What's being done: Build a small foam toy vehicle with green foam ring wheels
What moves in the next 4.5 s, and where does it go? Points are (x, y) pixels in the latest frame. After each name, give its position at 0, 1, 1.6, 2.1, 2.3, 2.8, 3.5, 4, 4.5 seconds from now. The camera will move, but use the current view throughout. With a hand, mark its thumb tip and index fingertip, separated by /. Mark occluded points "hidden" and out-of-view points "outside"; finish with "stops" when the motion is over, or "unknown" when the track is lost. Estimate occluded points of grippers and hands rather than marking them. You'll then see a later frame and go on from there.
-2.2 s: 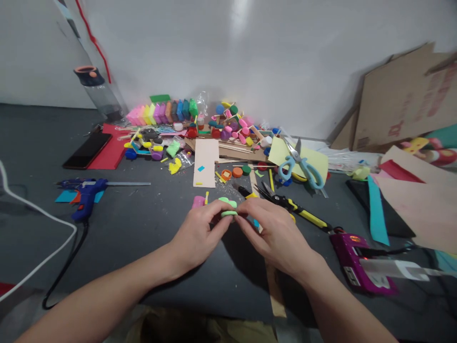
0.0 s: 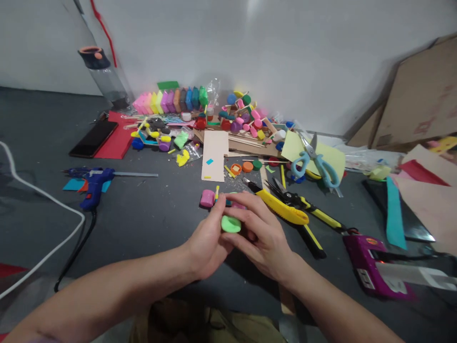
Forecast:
left hand: (222, 192)/(251, 207) (231, 197)/(244, 231) (231, 193)/(242, 225) (221, 197)/(240, 206) (226, 201)/(246, 206) (234, 209)/(244, 210) (223, 196)/(243, 203) (224, 199)/(239, 209) (219, 195)/(240, 207)
right hand: (225, 232)/(221, 213) (231, 225)/(227, 223) (232, 222)/(226, 221) (232, 232)/(225, 227) (235, 229)/(224, 229) (232, 234)/(223, 230) (230, 231)/(224, 229) (229, 232)/(222, 236) (231, 229)/(226, 233)

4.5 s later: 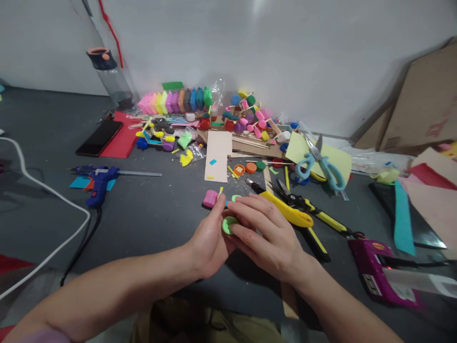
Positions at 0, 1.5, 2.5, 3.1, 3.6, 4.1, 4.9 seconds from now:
left hand: (223, 195)/(243, 208) (250, 204)/(251, 217) (234, 200)/(247, 207) (234, 202)/(255, 206) (240, 209)/(252, 211) (239, 205)/(252, 209) (235, 201)/(250, 209)

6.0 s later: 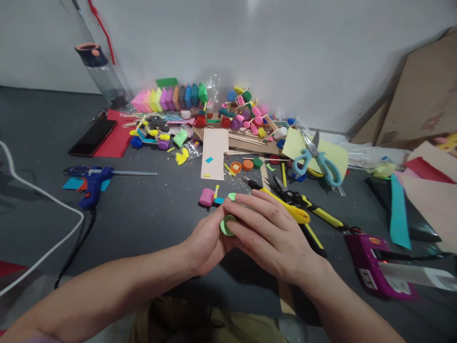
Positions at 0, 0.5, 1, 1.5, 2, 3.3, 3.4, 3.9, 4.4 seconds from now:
right hand: (235, 231)/(225, 227) (229, 236)/(230, 224) (231, 226)/(226, 219) (232, 225)/(227, 226) (231, 224)/(224, 221) (231, 222)/(228, 217) (231, 222)/(228, 217) (236, 220)/(229, 209) (232, 229)/(231, 232)

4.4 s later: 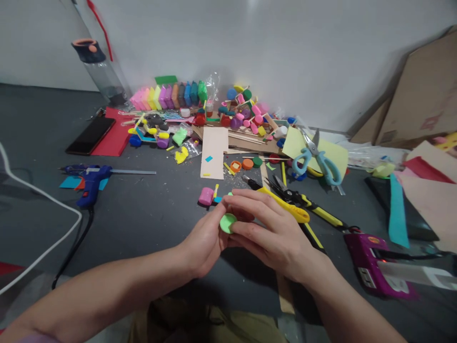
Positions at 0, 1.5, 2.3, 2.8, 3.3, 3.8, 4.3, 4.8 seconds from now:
light green foam clay disc: (228, 223) (237, 211) (237, 211) (241, 217) (244, 218) (244, 219) stops
left hand: (231, 198)/(245, 205) (249, 205)/(246, 207) (250, 204)/(247, 205) (252, 210)/(249, 212) (256, 216)/(254, 215) stops
right hand: (232, 229)/(231, 231) (257, 214)/(247, 204) (249, 228)/(237, 200) (238, 227)/(234, 203) (239, 226)/(235, 207) (239, 231)/(234, 205) (239, 226)/(234, 207) (240, 227)/(237, 210)

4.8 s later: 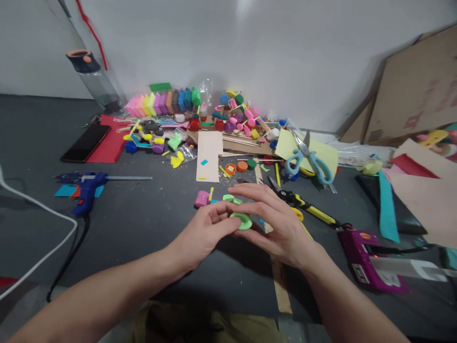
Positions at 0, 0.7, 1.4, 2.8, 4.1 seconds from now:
light green foam clay disc: (241, 221) (234, 213) (232, 212) (240, 213) (239, 222)
left hand: (247, 219)/(249, 219) (245, 208)/(243, 211) (240, 206)/(238, 211) (238, 202)/(250, 199) (233, 192)/(260, 203)
right hand: (235, 228)/(230, 212) (229, 236)/(224, 192) (228, 239)/(227, 186) (245, 209)/(244, 210) (238, 216)/(234, 218)

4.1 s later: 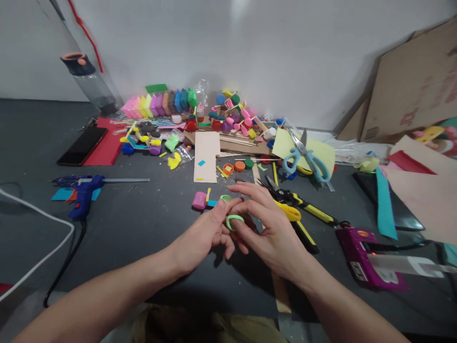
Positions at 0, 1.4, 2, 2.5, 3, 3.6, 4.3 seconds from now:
left hand: (228, 192)/(257, 203) (223, 191)/(248, 203) (221, 192)/(246, 201) (236, 208)/(254, 210) (243, 218)/(253, 222) (242, 221)/(249, 219) (242, 222)/(241, 220)
right hand: (235, 216)/(230, 219) (235, 227)/(235, 230) (230, 227)/(225, 203) (233, 224)/(230, 208) (229, 227)/(222, 210) (229, 226)/(222, 209) (227, 229)/(223, 214)

